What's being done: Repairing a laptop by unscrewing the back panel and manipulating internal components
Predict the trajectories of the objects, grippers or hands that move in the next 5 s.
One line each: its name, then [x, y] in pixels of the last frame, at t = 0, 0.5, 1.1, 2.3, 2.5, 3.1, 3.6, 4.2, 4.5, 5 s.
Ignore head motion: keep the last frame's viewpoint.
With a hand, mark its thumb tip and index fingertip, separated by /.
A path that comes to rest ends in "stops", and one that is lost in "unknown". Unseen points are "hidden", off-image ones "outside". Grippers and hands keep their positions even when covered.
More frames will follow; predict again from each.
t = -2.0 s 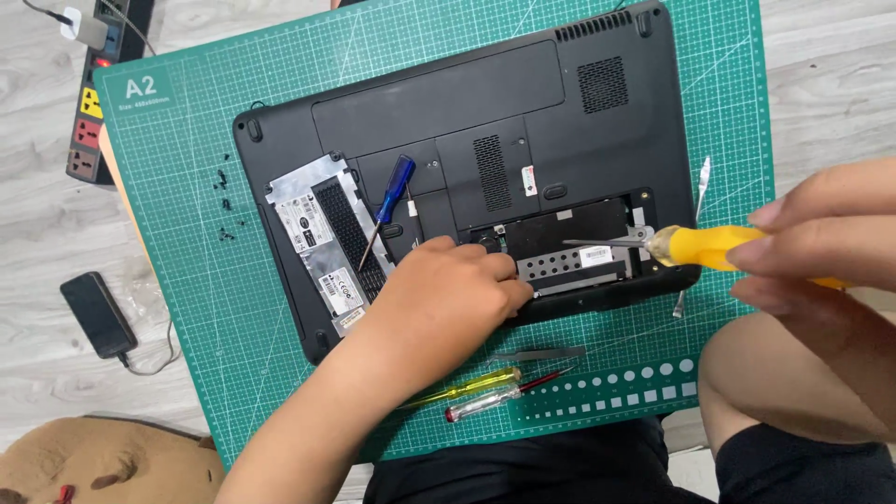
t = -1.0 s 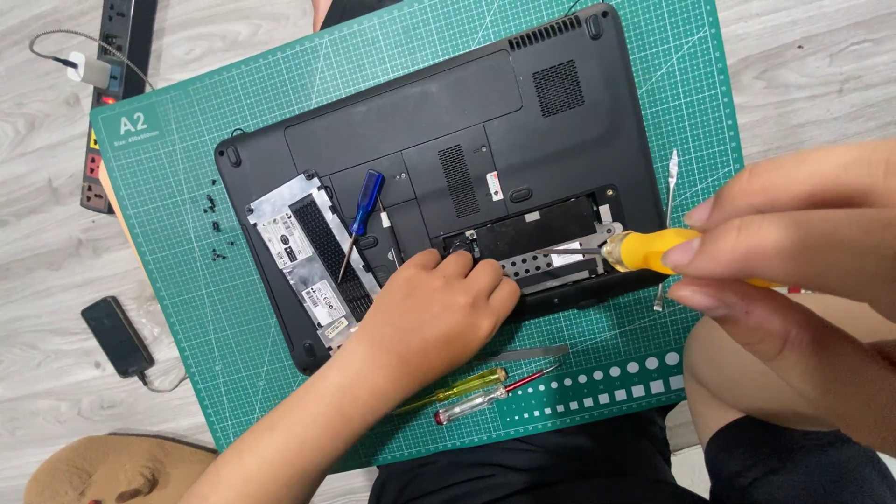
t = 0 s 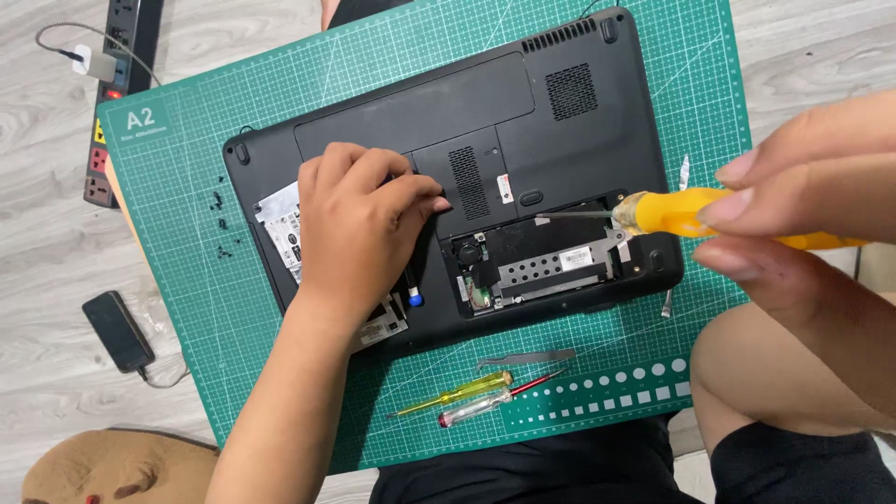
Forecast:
yellow-handled screwdriver: [652, 213] [612, 195] [563, 174] [516, 228] [476, 216] [489, 226] [499, 235] [484, 220] [495, 220] [482, 202]
left hand: [447, 190]/[433, 191] [385, 215]/[382, 212] [471, 274]/[471, 261] [472, 275]/[471, 260] [469, 273]/[467, 257] [448, 240]/[498, 255] [506, 231]/[457, 229] [493, 241]/[496, 231] [491, 249]/[499, 201] [469, 210]/[484, 181]

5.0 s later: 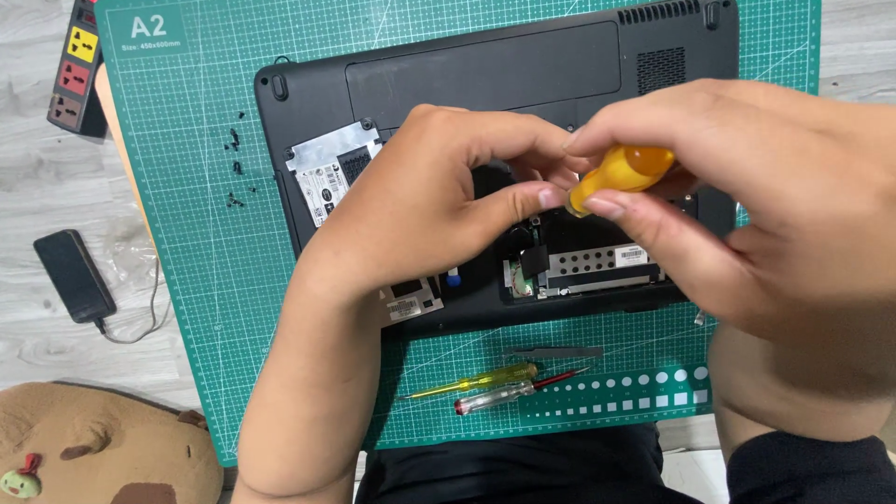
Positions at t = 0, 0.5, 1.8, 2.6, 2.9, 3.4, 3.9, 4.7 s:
left hand: [567, 196]/[594, 165] [554, 184]/[571, 182] [546, 172]/[578, 169] [547, 174]/[577, 166] [546, 178]/[577, 163] [565, 229]/[579, 171] [574, 221]/[575, 202] [573, 208]/[591, 195]
right hand: [603, 187]/[579, 137] [572, 178]/[559, 157] [577, 166]/[566, 151] [577, 164]/[572, 150] [585, 163]/[577, 144] [588, 165]/[573, 145] [591, 165]/[572, 170] [686, 182]/[596, 221]

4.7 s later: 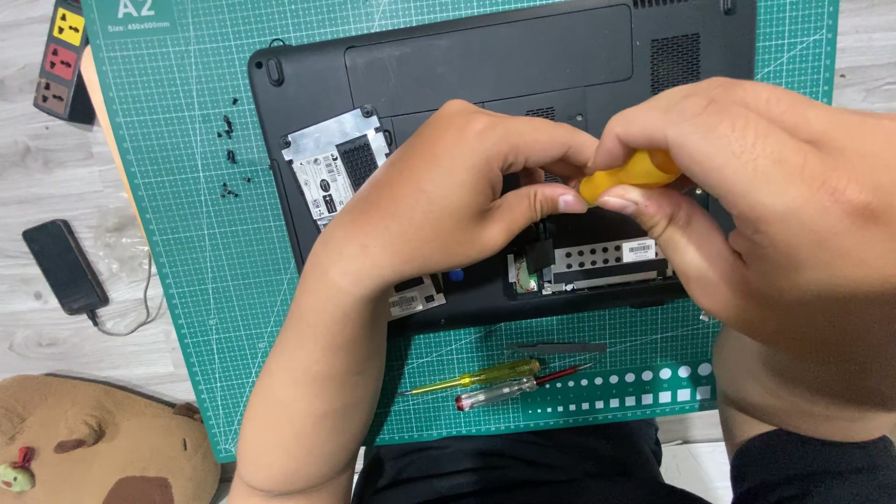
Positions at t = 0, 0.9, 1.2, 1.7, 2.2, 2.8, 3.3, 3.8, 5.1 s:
yellow-handled screwdriver: [602, 183] [598, 183] [584, 206] [593, 210] [605, 213] [618, 220] [604, 228] [608, 210] [602, 219]
left hand: [585, 201]/[605, 187] [580, 197]/[590, 195] [586, 224]/[594, 210] [594, 230]/[566, 217] [599, 228]/[599, 212] [618, 252]/[613, 212] [623, 258]/[612, 225] [591, 234]/[625, 219] [594, 242]/[590, 205]
right hand: [708, 174]/[612, 215] [713, 188]/[624, 245] [716, 196]/[629, 256] [685, 216]/[616, 261] [646, 228]/[593, 188] [647, 256]/[642, 163] [671, 263]/[614, 236] [666, 254]/[594, 268] [611, 243]/[600, 173]

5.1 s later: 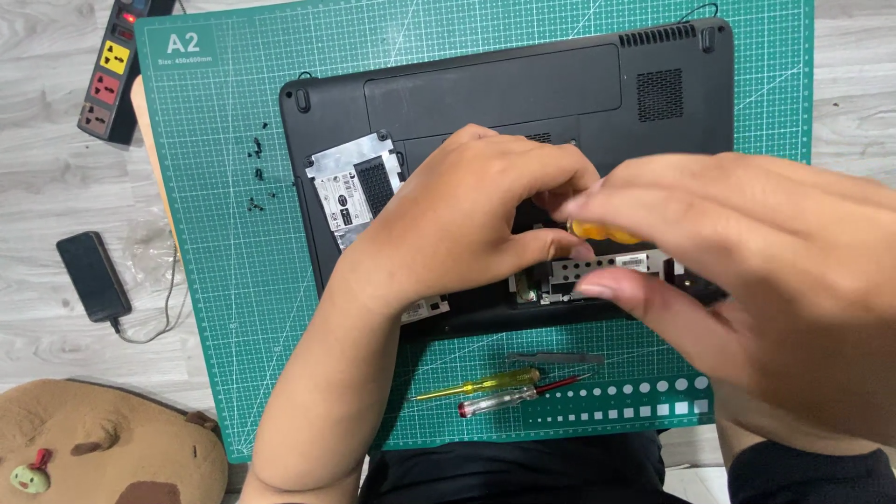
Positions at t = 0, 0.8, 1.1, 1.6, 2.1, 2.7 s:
yellow-handled screwdriver: [588, 228] [648, 205] [671, 202] [676, 204] [714, 190] [735, 187]
left hand: [583, 250]/[579, 217] [523, 238]/[538, 223] [529, 237]/[521, 235] [534, 226]/[518, 239] [520, 172]/[507, 186] [484, 146]/[478, 153]
right hand: [595, 249]/[584, 187] [660, 224]/[636, 187] [694, 221]/[678, 179] [719, 220]/[709, 170] [773, 198]/[766, 144] [803, 193]/[819, 130]

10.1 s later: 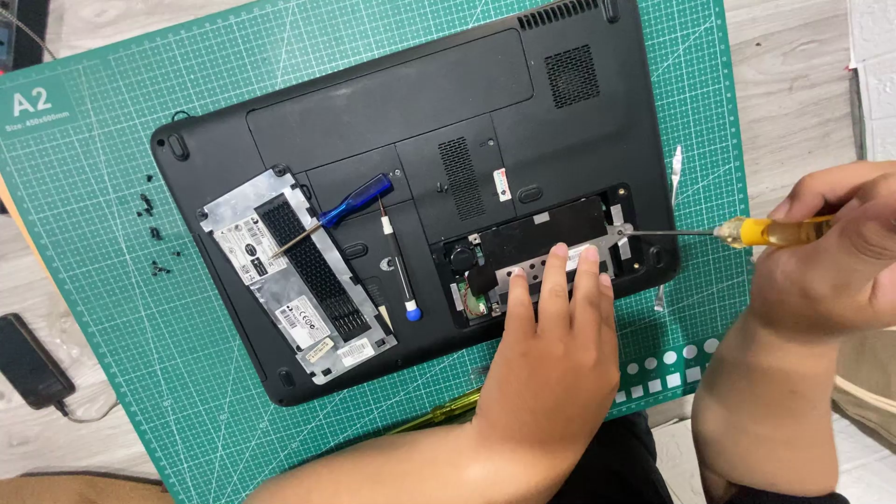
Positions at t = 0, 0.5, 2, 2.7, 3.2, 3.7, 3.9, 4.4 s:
yellow-handled screwdriver: [750, 232] [750, 232] [705, 230] [718, 255] [709, 233] [718, 252] [716, 250] [723, 255]
left hand: [609, 328]/[605, 277] [607, 329]/[607, 276] [652, 262]/[691, 214] [674, 238]/[735, 263] [713, 267]/[698, 239] [663, 251]/[764, 250] [683, 254]/[735, 251] [709, 306]/[742, 246]
right hand: outside/[799, 220] outside/[796, 219] [762, 260]/[714, 242] [795, 309]/[717, 271] [778, 264]/[760, 255] [821, 283]/[766, 248] [784, 292]/[758, 272] [818, 308]/[772, 240]

